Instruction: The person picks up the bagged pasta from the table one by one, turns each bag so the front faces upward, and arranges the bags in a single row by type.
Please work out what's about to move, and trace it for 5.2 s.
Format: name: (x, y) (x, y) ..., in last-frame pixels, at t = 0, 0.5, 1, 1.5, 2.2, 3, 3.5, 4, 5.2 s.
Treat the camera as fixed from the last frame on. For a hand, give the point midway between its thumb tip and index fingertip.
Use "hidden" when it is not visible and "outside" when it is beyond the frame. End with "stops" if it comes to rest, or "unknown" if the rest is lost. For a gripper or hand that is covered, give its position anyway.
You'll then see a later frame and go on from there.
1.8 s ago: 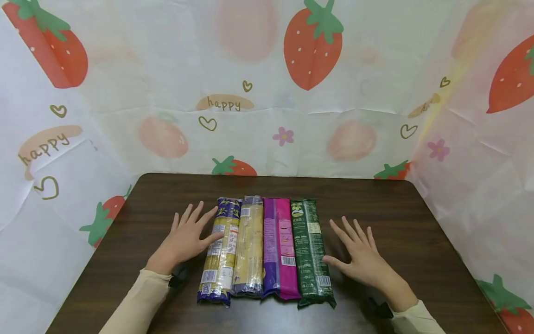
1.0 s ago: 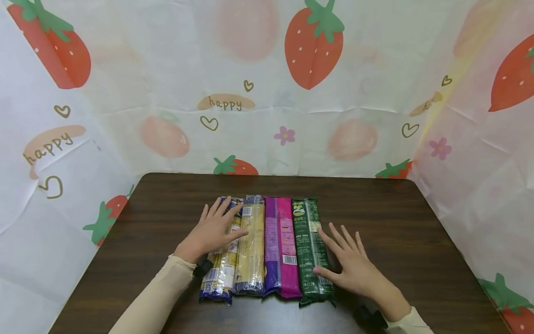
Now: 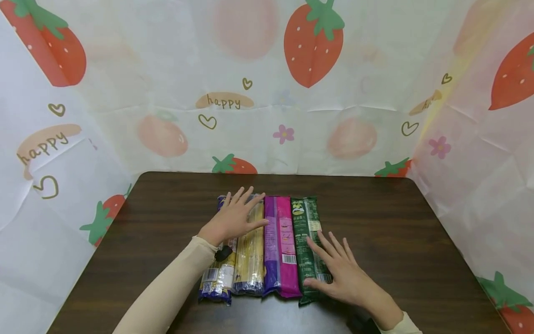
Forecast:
green pasta bag with red label: (310, 246) (310, 246) (310, 246) (310, 246) (310, 246) (310, 246) (310, 245) (312, 245) (300, 226)
left hand: (264, 205) (273, 204) (282, 203) unknown

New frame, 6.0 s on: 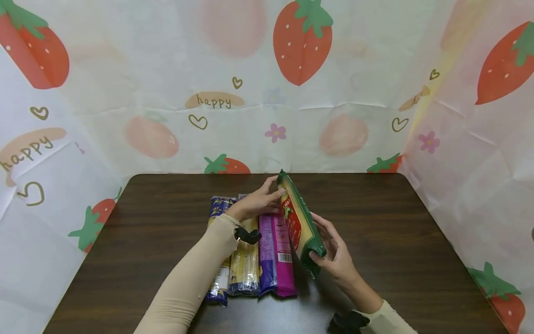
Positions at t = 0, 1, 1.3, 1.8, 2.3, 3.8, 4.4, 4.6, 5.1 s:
green pasta bag with red label: (299, 219) (299, 219) (299, 219) (301, 216) (296, 216) (307, 216) (311, 215) stops
left hand: (278, 181) (276, 182) (276, 182) (273, 179) (271, 182) (293, 185) (298, 188) stops
right hand: (302, 227) (306, 233) (306, 234) (310, 227) (307, 229) (312, 230) (314, 225) stops

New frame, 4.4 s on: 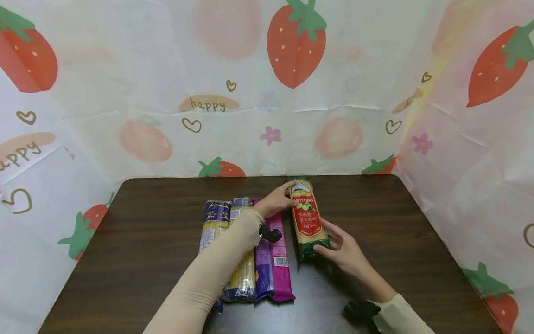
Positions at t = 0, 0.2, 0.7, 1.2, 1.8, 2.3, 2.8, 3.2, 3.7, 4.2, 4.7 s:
left hand: (293, 190) (294, 191) (295, 192) (288, 196) (264, 198) (261, 203) stops
right hand: (310, 228) (310, 227) (312, 228) (312, 231) (285, 244) (267, 259) (263, 270) (266, 267) (268, 267) (269, 265) (272, 261)

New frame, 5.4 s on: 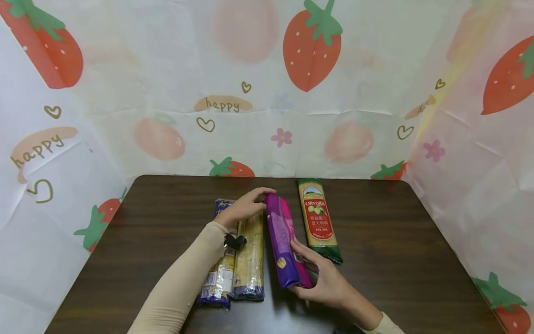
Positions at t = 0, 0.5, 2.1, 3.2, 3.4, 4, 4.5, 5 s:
pink and purple pasta bag: (285, 238) (285, 233) (297, 225) (291, 228) (291, 227) (290, 223) (285, 224) (284, 222)
left hand: (269, 195) (268, 195) (263, 186) (261, 185) (261, 186) (262, 190) (268, 193) (273, 190)

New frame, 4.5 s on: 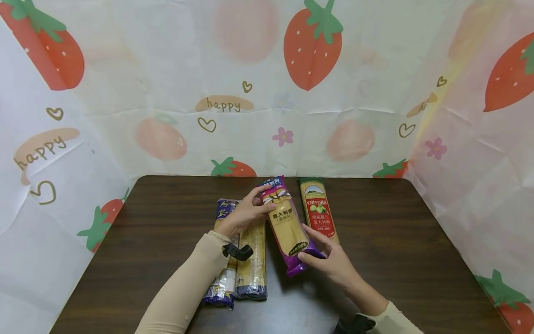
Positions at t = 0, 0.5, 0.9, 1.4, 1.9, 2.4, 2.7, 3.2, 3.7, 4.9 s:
left hand: (270, 193) (274, 189) (278, 191) (278, 192) (278, 194) (277, 195) (270, 196) (257, 203) stops
right hand: (295, 234) (292, 234) (290, 233) (290, 233) (290, 235) (291, 234) (288, 233) (262, 254) (247, 266) (245, 266)

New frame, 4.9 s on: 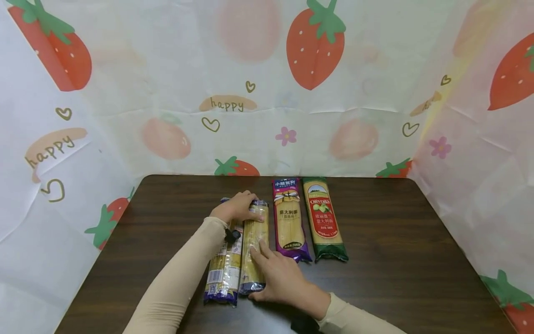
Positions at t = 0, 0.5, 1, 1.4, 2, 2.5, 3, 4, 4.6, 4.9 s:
clear pasta bag with navy label: (255, 244) (258, 241) (261, 235) (264, 229) (265, 222) (266, 219) (266, 224) (269, 218) stops
left hand: (259, 206) (259, 203) (250, 189) (253, 192) (249, 191) (247, 186) (247, 184) stops
right hand: (248, 264) (252, 259) (260, 254) (264, 247) (269, 236) (275, 229) (273, 233) (280, 220) (278, 231) (274, 233)

